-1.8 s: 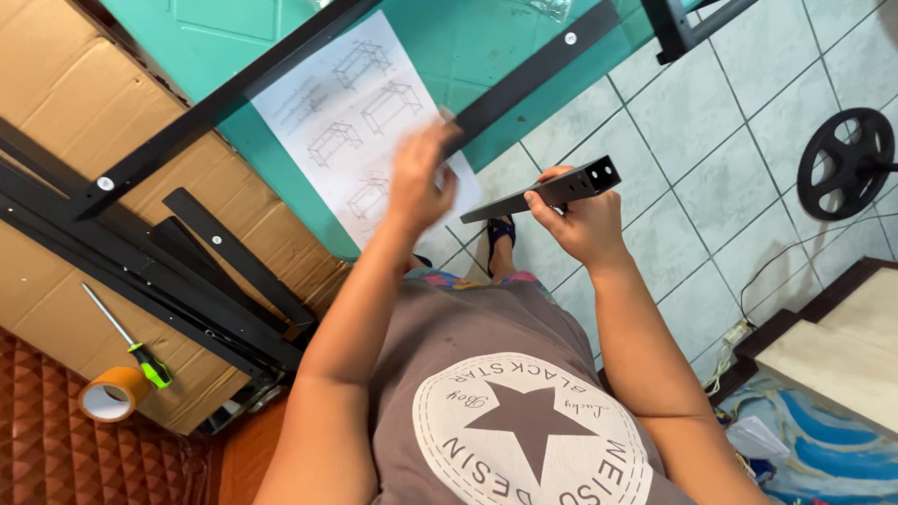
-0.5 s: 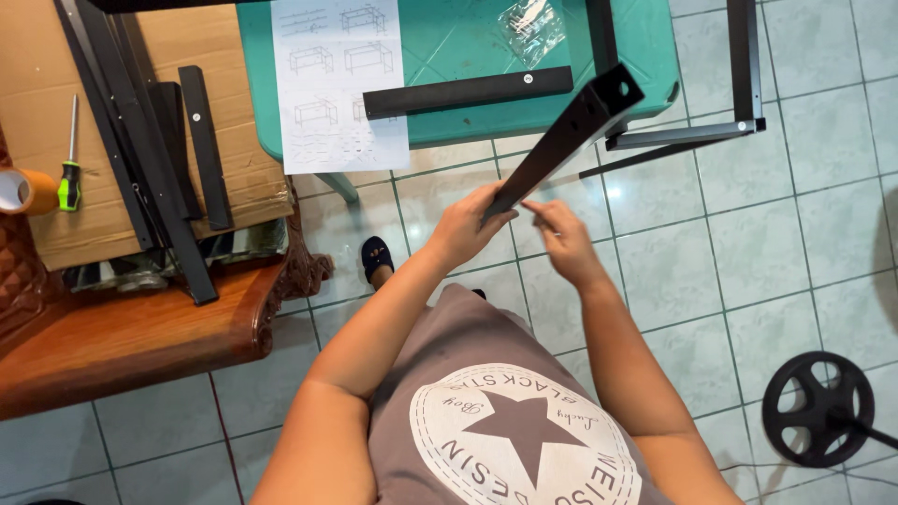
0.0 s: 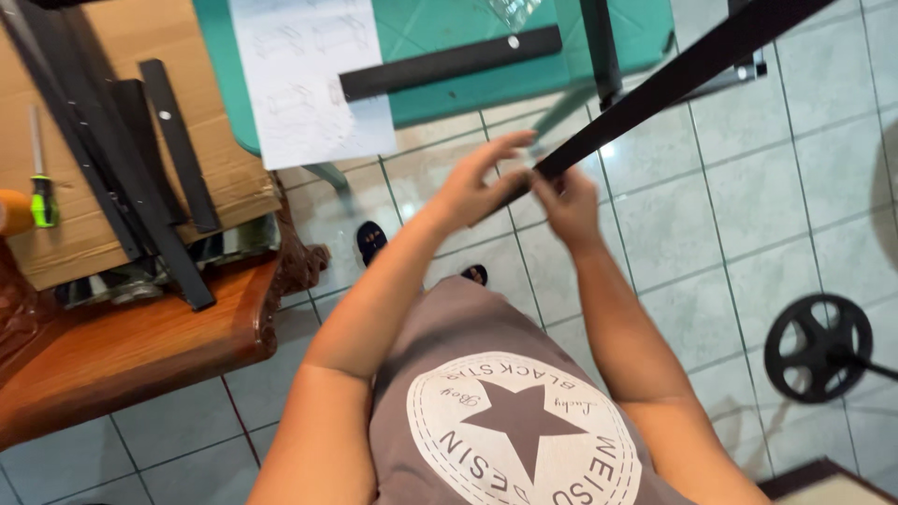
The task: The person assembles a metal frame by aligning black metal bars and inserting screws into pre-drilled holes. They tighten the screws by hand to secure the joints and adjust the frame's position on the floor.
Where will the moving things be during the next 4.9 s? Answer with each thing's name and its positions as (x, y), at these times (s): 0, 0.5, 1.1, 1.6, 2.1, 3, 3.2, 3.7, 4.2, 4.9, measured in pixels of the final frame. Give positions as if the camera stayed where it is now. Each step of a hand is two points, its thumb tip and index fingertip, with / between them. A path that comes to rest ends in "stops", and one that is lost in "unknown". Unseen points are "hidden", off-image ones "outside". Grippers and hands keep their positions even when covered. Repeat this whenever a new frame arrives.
long black square metal tube: (617, 121) (645, 156) (635, 161) (643, 167) (665, 167) (656, 193) (656, 201) (641, 182) (637, 179) (607, 165)
left hand: (515, 173)/(521, 138) (453, 228)/(451, 206) (449, 227)/(439, 206) (428, 237)/(429, 210) (495, 187)/(506, 159) (493, 210)/(499, 175) (479, 213)/(473, 177) (460, 210)/(455, 193) (441, 226)/(440, 213) (458, 225)/(456, 205)
right hand: (532, 177)/(539, 171) (603, 162)/(601, 158) (608, 165)/(614, 155) (592, 179)/(603, 165) (585, 181)/(599, 168) (564, 195)/(577, 176) (566, 201)/(579, 182) (542, 198)/(553, 182) (548, 199)/(560, 184) (489, 209)/(498, 190)

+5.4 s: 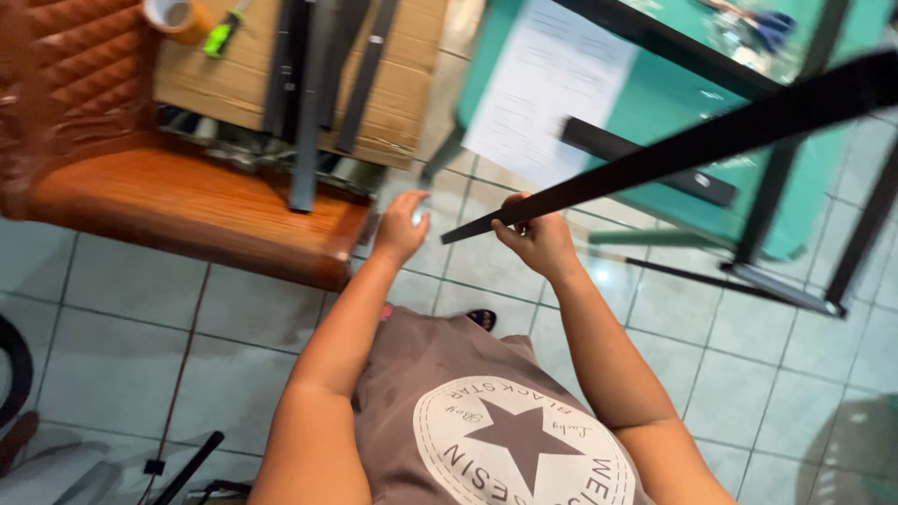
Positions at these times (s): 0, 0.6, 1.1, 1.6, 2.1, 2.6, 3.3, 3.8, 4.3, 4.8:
long black square metal tube: (617, 174) (361, 19) (368, 20) (374, 30) (377, 27) (373, 34) (363, 42) (365, 40) (377, 36) (382, 37)
narrow black metal bar with holes: (278, 56) (289, 34) (283, 43) (277, 41) (273, 44) (274, 51) (285, 58) (288, 58) (295, 52) (282, 52)
left hand: (426, 215)/(428, 196) (295, 156)/(278, 140) (279, 149)/(286, 147) (277, 147)/(284, 148) (275, 158)/(281, 162) (282, 167)/(276, 171) (274, 157)/(290, 165) (270, 154)/(289, 165) (278, 157)/(270, 153) (271, 163)/(254, 152)
right hand: (494, 228)/(505, 218) (336, 105)/(350, 96) (328, 96)/(345, 92) (331, 107)/(349, 104) (337, 109)/(355, 107) (335, 113)/(349, 106) (332, 115)/(347, 110) (335, 116)/(349, 110) (344, 115)/(359, 108) (347, 116)/(363, 111)

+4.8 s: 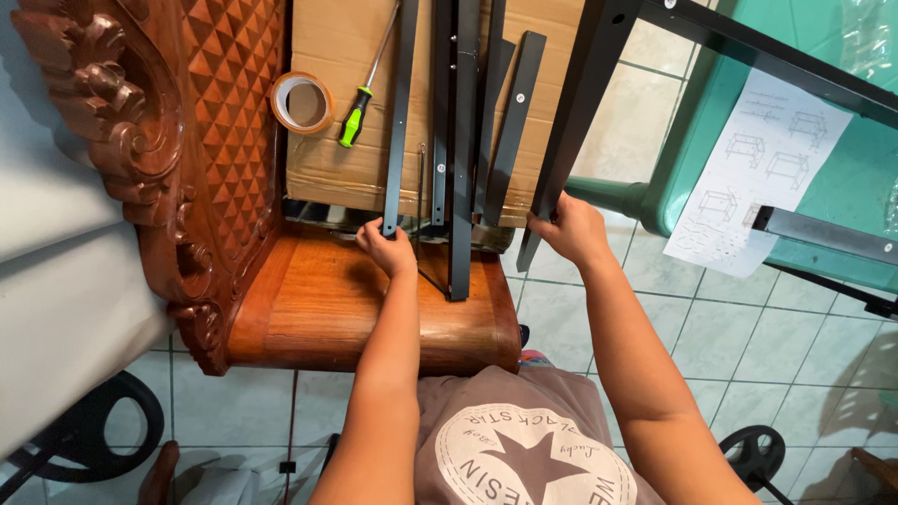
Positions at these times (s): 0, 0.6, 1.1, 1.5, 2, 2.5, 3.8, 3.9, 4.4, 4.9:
long black square metal tube: (567, 126) (600, 147) (782, 299) outside outside outside outside outside (859, 326) (864, 327)
left hand: (398, 228)/(383, 221) (419, 224)/(398, 210) (564, 274)/(565, 267) (775, 421)/(786, 406) outside outside outside outside (856, 339)/(870, 325) (862, 338)/(873, 324)
right hand: (530, 218)/(540, 206) (547, 225)/(559, 210) (683, 326)/(690, 318) (778, 429)/(786, 425) (802, 399)/(821, 384) (846, 337)/(863, 331) (888, 382)/(890, 371) (896, 388)/(896, 378) (897, 404)/(895, 395) (891, 388)/(885, 380)

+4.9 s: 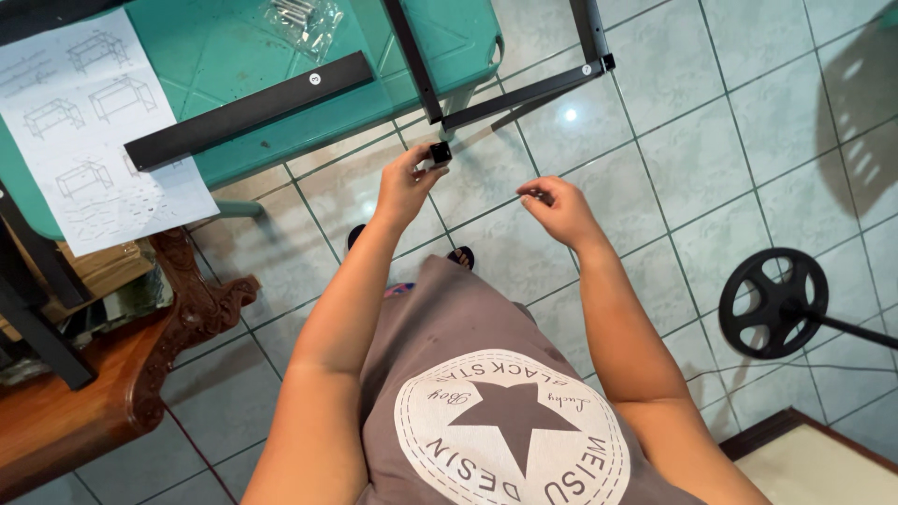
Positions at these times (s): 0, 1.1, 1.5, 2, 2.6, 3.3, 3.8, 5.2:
long black square metal tube: (434, 157) (440, 138) (442, 135) (442, 158) (405, 192) (272, 150) (269, 148) (470, 164)
silver Allen key: hidden hidden hidden hidden hidden (332, 16) (346, 7) (504, 201)
left hand: (445, 169)/(441, 147) (448, 149)/(439, 129) (447, 148)/(436, 124) (449, 171)/(432, 130) (409, 191)/(402, 165) (271, 131)/(268, 106) (273, 133)/(271, 107) (481, 181)/(485, 136)
right hand: (524, 197)/(519, 192) (502, 184)/(493, 182) (502, 183)/(494, 182) (503, 192)/(494, 190) (463, 173)/(452, 171) (346, 26)/(345, 11) (352, 4)/outside (480, 179)/(492, 171)

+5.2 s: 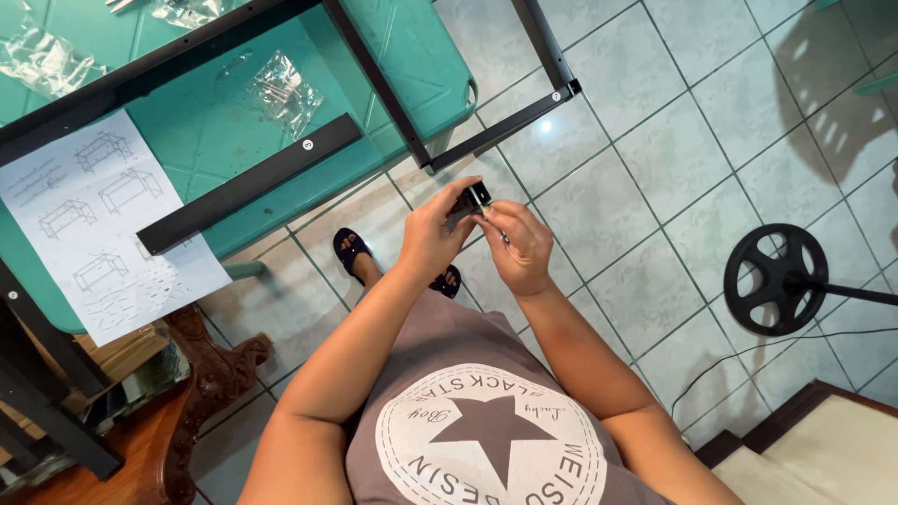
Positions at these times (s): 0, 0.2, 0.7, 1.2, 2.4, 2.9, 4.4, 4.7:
long black square metal tube: (464, 205) (463, 206) (470, 218) (469, 221) (427, 182) (428, 180) (427, 186) (426, 188)
silver screw: (480, 205) (474, 200) (478, 219) (473, 219) (429, 181) (431, 179) (430, 186) (430, 186)
silver Allen key: (502, 234) (504, 232) (504, 221) (497, 219) (446, 186) (451, 185) (455, 206) (450, 212)
left hand: (477, 219)/(474, 178) (476, 217)/(474, 176) (475, 236)/(472, 183) (472, 237)/(458, 186) (411, 161)/(419, 161) (418, 182)/(421, 161) (432, 197)/(430, 179) (432, 197)/(429, 180)
right hand: (476, 217)/(487, 210) (476, 219)/(487, 211) (472, 243)/(484, 205) (472, 239)/(478, 204) (432, 187)/(430, 163) (436, 185)/(439, 162) (458, 208)/(454, 196) (453, 199)/(448, 198)

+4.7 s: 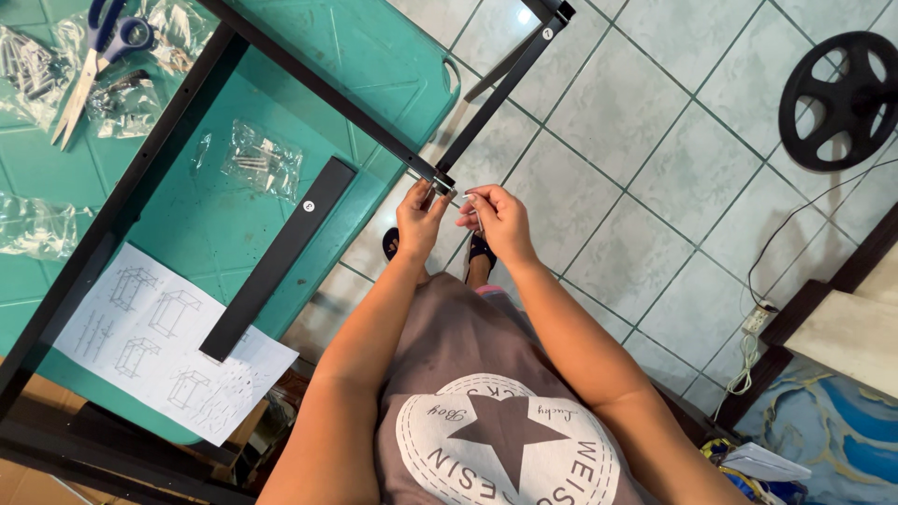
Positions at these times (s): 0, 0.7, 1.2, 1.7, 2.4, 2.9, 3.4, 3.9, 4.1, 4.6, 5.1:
silver Allen key: (474, 209) (456, 211) (454, 212) (460, 196) (462, 188) (463, 188) (457, 194) (455, 200) (454, 201) (454, 200) (467, 181)
right hand: (474, 196)/(467, 196) (464, 194)/(460, 197) (462, 194)/(459, 197) (469, 190)/(462, 191) (462, 186)/(463, 177) (459, 195)/(466, 174) (454, 200)/(459, 198) (455, 197)/(453, 202) (460, 195)/(452, 202) (461, 185)/(461, 191) (464, 184)/(461, 180)

